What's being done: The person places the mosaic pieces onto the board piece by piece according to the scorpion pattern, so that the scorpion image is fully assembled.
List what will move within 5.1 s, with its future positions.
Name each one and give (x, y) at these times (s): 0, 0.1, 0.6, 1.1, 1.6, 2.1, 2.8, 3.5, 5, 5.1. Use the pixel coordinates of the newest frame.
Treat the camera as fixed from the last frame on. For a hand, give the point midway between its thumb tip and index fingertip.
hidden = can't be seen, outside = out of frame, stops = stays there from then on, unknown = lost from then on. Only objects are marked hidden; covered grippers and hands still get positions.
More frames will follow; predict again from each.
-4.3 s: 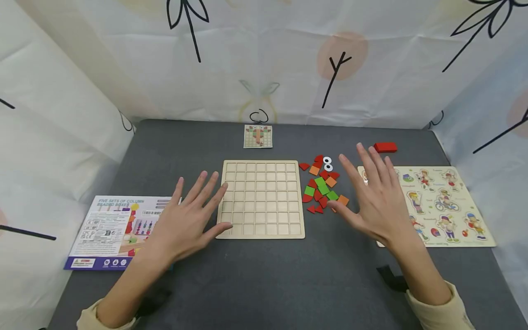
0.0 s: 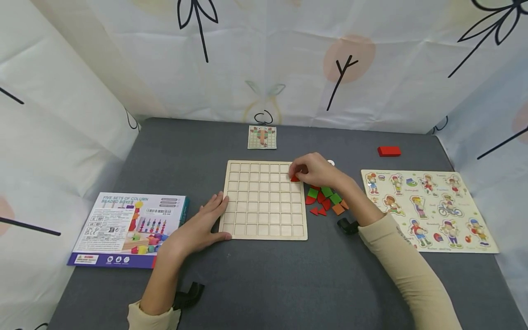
green square tile: (313, 193) (313, 193) (313, 193) (313, 193) (313, 193) (313, 193) (313, 193) (314, 192) (285, 177) (285, 177)
right hand: (292, 177) (291, 177) (291, 179) (290, 178) (290, 180) (293, 178) (313, 194) (313, 193) (283, 178) (283, 179)

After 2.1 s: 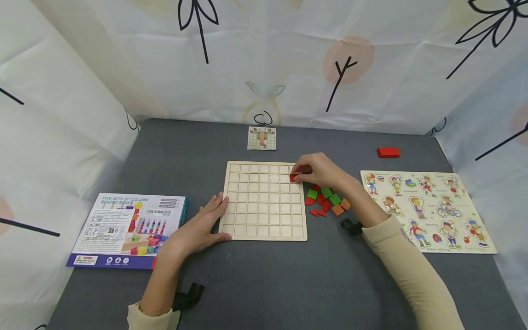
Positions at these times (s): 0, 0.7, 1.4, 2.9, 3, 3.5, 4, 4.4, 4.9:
green square tile: (312, 193) (312, 193) (313, 192) (285, 177) stops
right hand: (293, 179) (312, 195) (313, 194) (283, 179) (282, 179) (286, 177) (309, 185) (315, 187) (315, 187)

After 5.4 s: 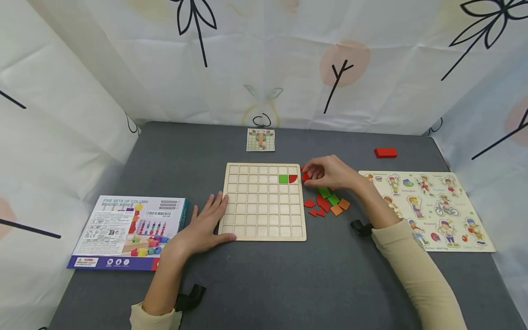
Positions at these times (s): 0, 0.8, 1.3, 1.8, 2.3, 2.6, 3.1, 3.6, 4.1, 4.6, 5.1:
red quarter-circle tile: (306, 177) (285, 168) stops
round white eye tile: hidden hidden hidden hidden hidden hidden hidden (328, 165) (327, 161) (317, 162) (296, 164)
right hand: (305, 180) (282, 170) (280, 169) (282, 170) (284, 169) (291, 166) (320, 167) (326, 166) (325, 163) (314, 163) (294, 165)

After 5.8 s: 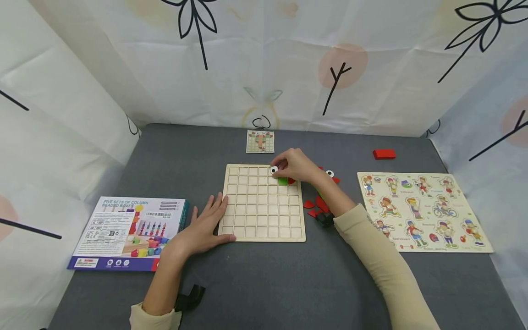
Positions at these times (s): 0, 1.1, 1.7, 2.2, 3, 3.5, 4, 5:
red quarter-circle tile: hidden hidden hidden (318, 169) (315, 167) (296, 175) (281, 179) (272, 180)
right hand: (270, 172) (275, 170) (306, 169) (318, 169) (312, 171) (294, 178) (278, 182) (272, 180)

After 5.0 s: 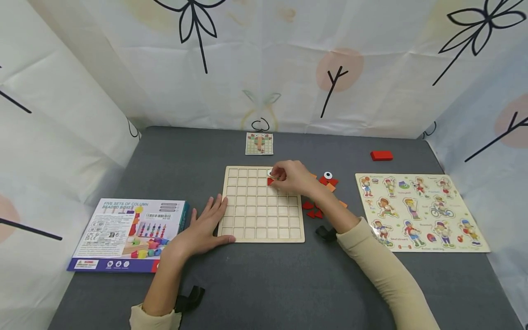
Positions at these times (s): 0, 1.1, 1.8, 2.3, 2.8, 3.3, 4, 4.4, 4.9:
orange square tile: hidden (311, 178) (306, 177) (284, 181) (267, 181) (262, 182) stops
right hand: (271, 181) (310, 179) (304, 178) (283, 182) (263, 182) (259, 182) (268, 180) (296, 170) (302, 174)

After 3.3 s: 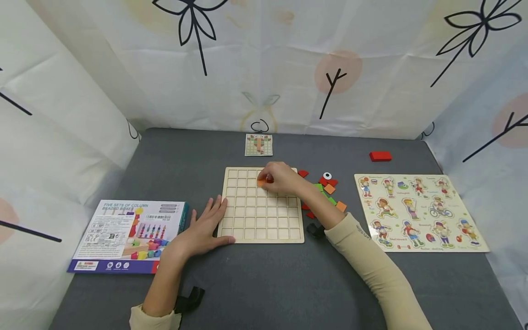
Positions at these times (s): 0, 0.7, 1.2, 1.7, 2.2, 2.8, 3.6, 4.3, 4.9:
red quarter-circle tile: (304, 173) hidden hidden (304, 173) (301, 172) (279, 177) (254, 181) stops
right hand: (259, 183) (268, 181) (295, 171) (301, 175) (298, 175) (276, 180) (250, 184) (250, 184) (268, 183)

